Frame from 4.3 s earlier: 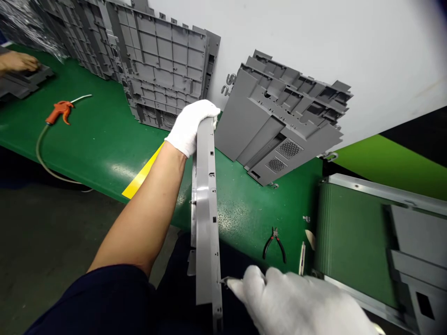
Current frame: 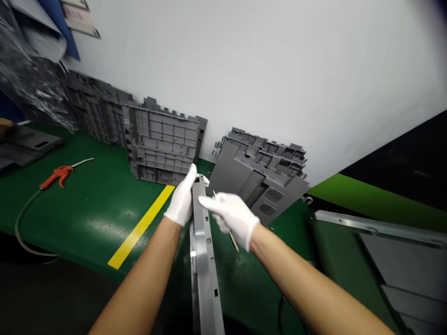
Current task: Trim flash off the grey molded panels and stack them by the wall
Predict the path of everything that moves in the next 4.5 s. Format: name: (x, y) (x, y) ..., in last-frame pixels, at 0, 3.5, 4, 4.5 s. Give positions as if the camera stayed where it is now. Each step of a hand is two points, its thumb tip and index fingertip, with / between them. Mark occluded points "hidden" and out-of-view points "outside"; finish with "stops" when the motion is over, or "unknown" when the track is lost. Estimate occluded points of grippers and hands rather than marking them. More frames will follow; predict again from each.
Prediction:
grey molded plastic panel: (205, 259) hidden hidden (245, 255)
slim metal trimming knife: (225, 221) (303, 326) (292, 261) (292, 261)
black and red side cutters: (282, 305) (282, 305) (280, 287) (280, 331)
right hand: (208, 197)/(223, 211) (319, 332)/outside (285, 300)/(295, 283) outside/(285, 334)

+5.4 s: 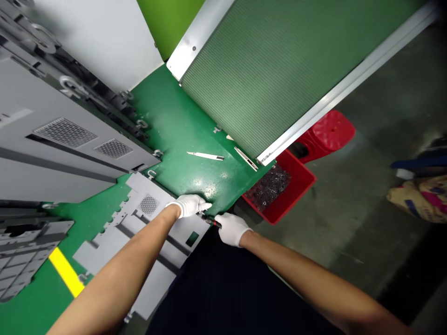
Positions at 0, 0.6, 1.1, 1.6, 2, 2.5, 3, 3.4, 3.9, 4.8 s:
grey molded plastic panel: (145, 242) (146, 243) (143, 246) (143, 247) (143, 247) (144, 247) (148, 241) (150, 252) (149, 248) (148, 248)
black and red side cutters: (214, 222) (213, 218) (212, 221) (209, 216) (210, 219) (211, 216) (239, 232) (214, 220) (177, 202) (175, 195)
left hand: (212, 204)/(200, 213) (212, 211)/(201, 214) (212, 212)/(199, 213) (208, 210)/(198, 212) (208, 209)/(200, 212) (211, 202)/(202, 207) (158, 166)/(149, 168) (177, 184)/(167, 190) (174, 185)/(170, 190) (171, 184)/(166, 189)
right hand: (222, 228)/(219, 226) (220, 223)/(220, 222) (220, 229)/(218, 225) (217, 217)/(218, 218) (221, 227)/(218, 222) (218, 222)/(219, 221) (235, 242)/(236, 244) (208, 225)/(214, 230) (169, 202)/(181, 208) (168, 200)/(183, 203)

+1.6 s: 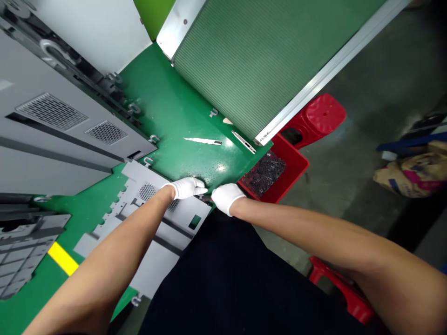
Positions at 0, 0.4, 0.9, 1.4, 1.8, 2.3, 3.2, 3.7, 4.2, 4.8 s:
grey molded plastic panel: (145, 231) (145, 231) (147, 229) (150, 226) (153, 236) (151, 232) (150, 233) (149, 234) (142, 237) (151, 215)
black and red side cutters: (210, 199) (210, 202) (211, 200) (239, 212) (214, 201) (176, 188) (173, 181) (171, 180) (193, 177) (247, 195)
left hand: (208, 192)/(198, 195) (208, 192)/(200, 196) (211, 184)/(202, 190) (153, 151)/(144, 154) (174, 169)/(165, 176) (172, 170)/(168, 177) (169, 169)/(164, 176) (168, 170)/(162, 176) (170, 164)/(167, 170) (174, 230)/(181, 215)
right hand: (218, 198)/(218, 201) (222, 209)/(218, 205) (218, 204)/(219, 204) (236, 221)/(237, 223) (209, 205)/(215, 211) (168, 187)/(181, 194) (167, 185)/(182, 189) (165, 182)/(178, 188) (188, 176)/(200, 186) (253, 197)/(249, 210)

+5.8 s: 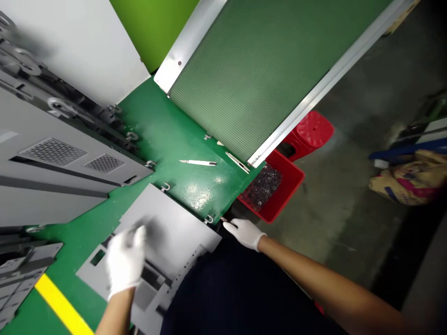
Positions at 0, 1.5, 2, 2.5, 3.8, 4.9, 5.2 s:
grey molded plastic panel: (150, 256) (159, 250) (161, 251) (163, 251) (158, 257) (155, 263) (152, 270)
black and red side cutters: (229, 221) (213, 224) (214, 222) (211, 220) (181, 207) (178, 202) (178, 201)
left hand: (154, 236)/(163, 234) (217, 216)/(207, 220) (216, 217)/(206, 220) (214, 209)/(206, 213) (177, 191)/(172, 197) (177, 190)/(175, 194) (179, 191)/(177, 195)
right hand: (225, 224)/(232, 233) (210, 228)/(220, 230) (210, 226)/(219, 227) (210, 227)/(219, 227) (177, 209)/(184, 213) unknown

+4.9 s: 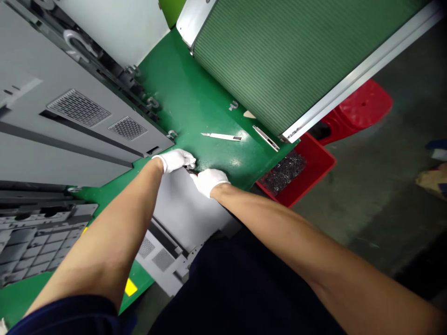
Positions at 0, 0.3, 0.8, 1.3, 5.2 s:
grey molded plastic panel: (178, 228) (176, 233) (173, 231) (163, 223) outside
black and red side cutters: (198, 174) (196, 173) (193, 171) (245, 183) (199, 189)
left hand: (197, 161)/(194, 166) (199, 163)/(197, 167) (197, 163)/(194, 166) (225, 154)/(222, 163) outside

